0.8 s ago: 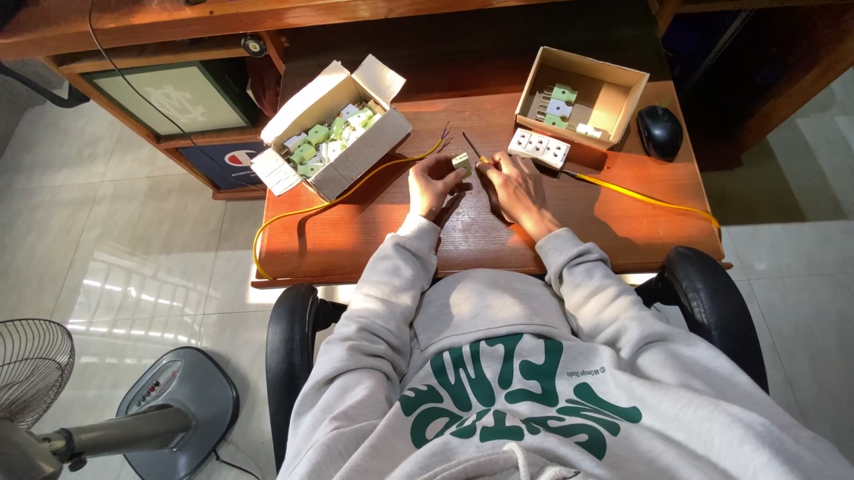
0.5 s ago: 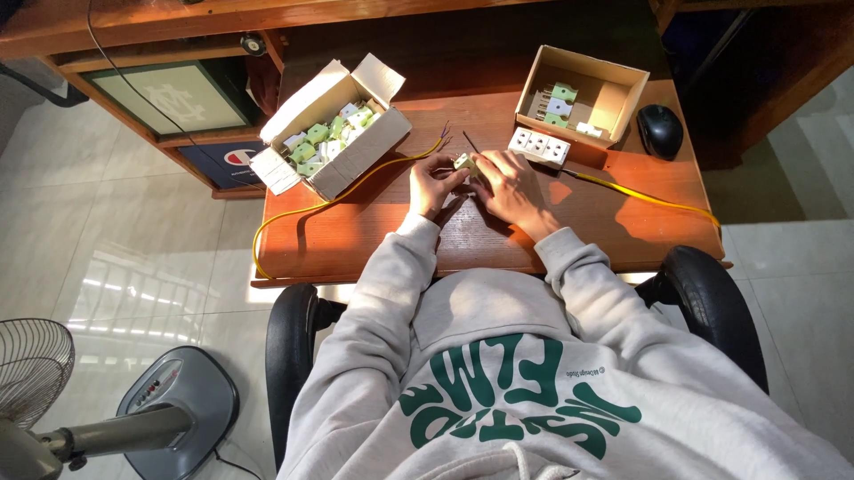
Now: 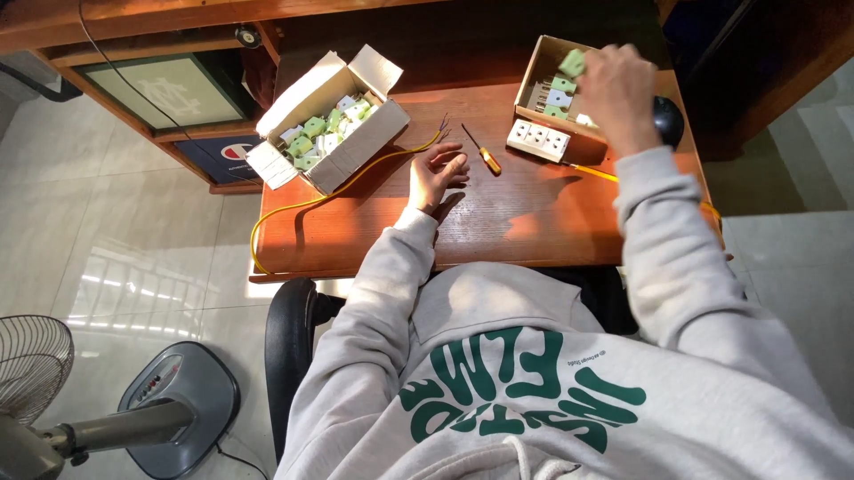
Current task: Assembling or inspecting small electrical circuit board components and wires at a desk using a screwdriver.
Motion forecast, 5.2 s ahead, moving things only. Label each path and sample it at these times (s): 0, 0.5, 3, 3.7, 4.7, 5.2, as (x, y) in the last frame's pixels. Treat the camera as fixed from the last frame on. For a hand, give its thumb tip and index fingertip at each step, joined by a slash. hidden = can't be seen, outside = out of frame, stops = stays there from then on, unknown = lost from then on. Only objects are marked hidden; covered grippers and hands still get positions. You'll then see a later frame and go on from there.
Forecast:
light green electrical plug: (572, 63) hidden (591, 102) stops
right hand: (572, 78)/(592, 71) (603, 97)/(603, 108) unknown

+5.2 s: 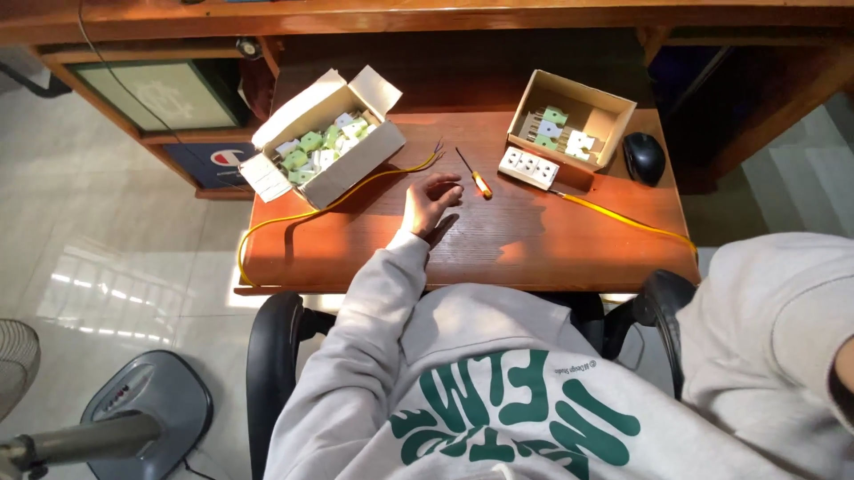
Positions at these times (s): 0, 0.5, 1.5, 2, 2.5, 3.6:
light green electrical plug: hidden hidden hidden (354, 120) hidden (456, 202)
left hand: (460, 184)/(457, 172) (459, 184)/(457, 176) (350, 130)/(347, 118) (343, 124)/(346, 108) (335, 110)/(346, 95) (474, 201)/(462, 172)

